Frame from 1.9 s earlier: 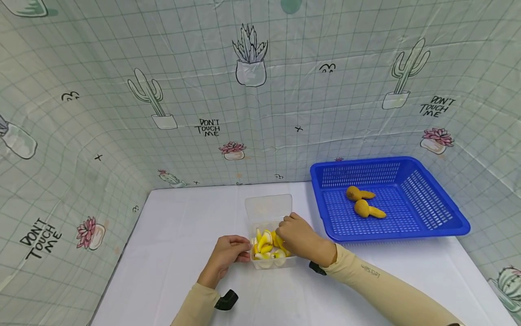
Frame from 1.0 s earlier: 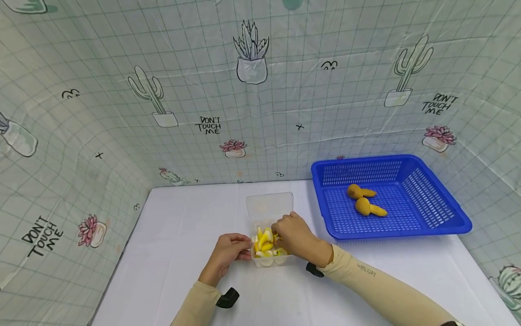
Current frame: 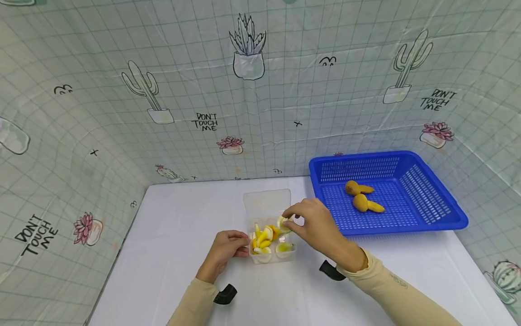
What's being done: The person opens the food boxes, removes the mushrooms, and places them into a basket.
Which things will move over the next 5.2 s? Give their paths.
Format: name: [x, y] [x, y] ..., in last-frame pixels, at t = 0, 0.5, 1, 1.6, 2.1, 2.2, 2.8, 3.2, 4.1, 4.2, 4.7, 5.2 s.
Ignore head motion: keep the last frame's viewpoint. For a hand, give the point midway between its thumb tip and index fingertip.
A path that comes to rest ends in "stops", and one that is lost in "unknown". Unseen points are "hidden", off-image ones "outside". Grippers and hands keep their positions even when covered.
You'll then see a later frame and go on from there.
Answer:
yellow mushroom with white cap: [284, 225] [310, 207] [340, 200] [352, 212] stops
yellow mushroom with white cap: [284, 248] [284, 248] [284, 248] [284, 248] [284, 248] [284, 248] [284, 248] [284, 248] [281, 248] [281, 248] [277, 242] [292, 215]
right hand: [285, 220] [313, 203] [341, 195] [352, 199] [341, 200] [335, 203] [295, 225] [284, 240] [287, 243] [288, 242] [286, 234] [308, 213]

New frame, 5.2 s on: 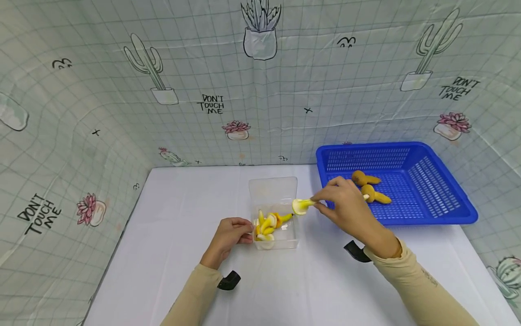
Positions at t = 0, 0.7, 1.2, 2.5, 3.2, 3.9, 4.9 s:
yellow mushroom with white cap: [301, 206] [347, 193] [370, 194] [380, 213] stops
right hand: [315, 203] [359, 193] [382, 193] [332, 204] [293, 211] [272, 220] [268, 224]

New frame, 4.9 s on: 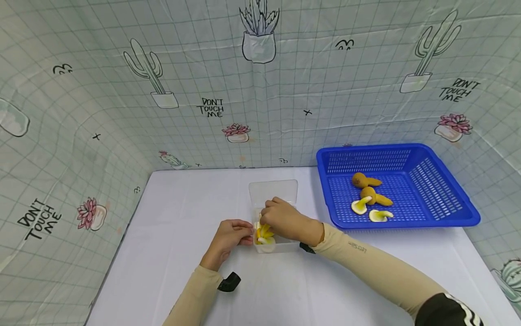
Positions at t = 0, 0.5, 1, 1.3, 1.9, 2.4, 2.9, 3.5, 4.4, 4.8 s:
yellow mushroom with white cap: hidden hidden [267, 220] [274, 222] [301, 204] [332, 187] [345, 186] [348, 185] [340, 210] [340, 210]
right hand: [269, 227] [269, 224] [273, 221] [278, 218] [304, 202] [334, 189] [348, 185] [352, 184] [336, 190] [311, 207]

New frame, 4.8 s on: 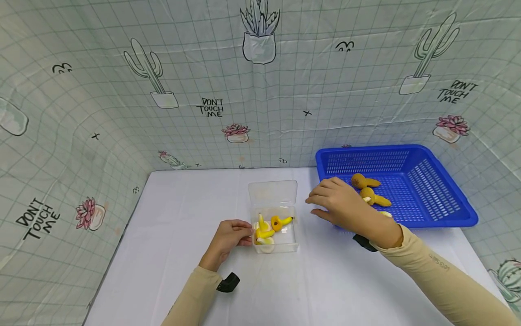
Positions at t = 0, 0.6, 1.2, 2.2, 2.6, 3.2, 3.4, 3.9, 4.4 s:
right hand: [311, 207] [288, 222] [282, 224] [282, 223] [279, 224] [276, 225] [276, 227] [277, 227] [273, 228]

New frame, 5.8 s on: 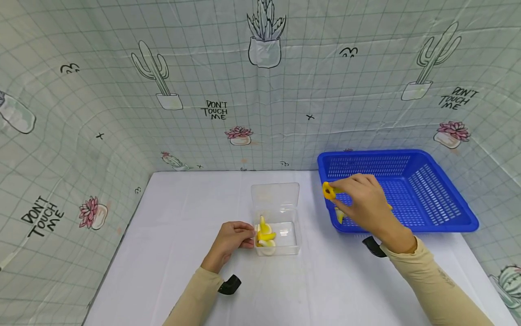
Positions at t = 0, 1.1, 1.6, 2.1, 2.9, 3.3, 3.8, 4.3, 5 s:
yellow mushroom with orange cap: [331, 191] [349, 201] stops
right hand: [332, 194] [352, 191] [323, 203] [297, 221] [268, 236] [265, 241] [264, 243] [265, 243] [271, 232]

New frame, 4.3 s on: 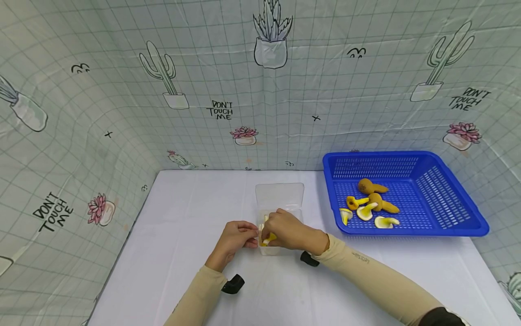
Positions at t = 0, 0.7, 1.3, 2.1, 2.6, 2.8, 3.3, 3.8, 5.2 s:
yellow mushroom with white cap: [268, 241] [275, 238] [286, 222] [327, 205] [358, 198] [369, 197] [380, 205] [364, 225] [364, 225]
right hand: [268, 243] [275, 232] [288, 218] [332, 203] [364, 195] [375, 193] [383, 200] [360, 204] [286, 229]

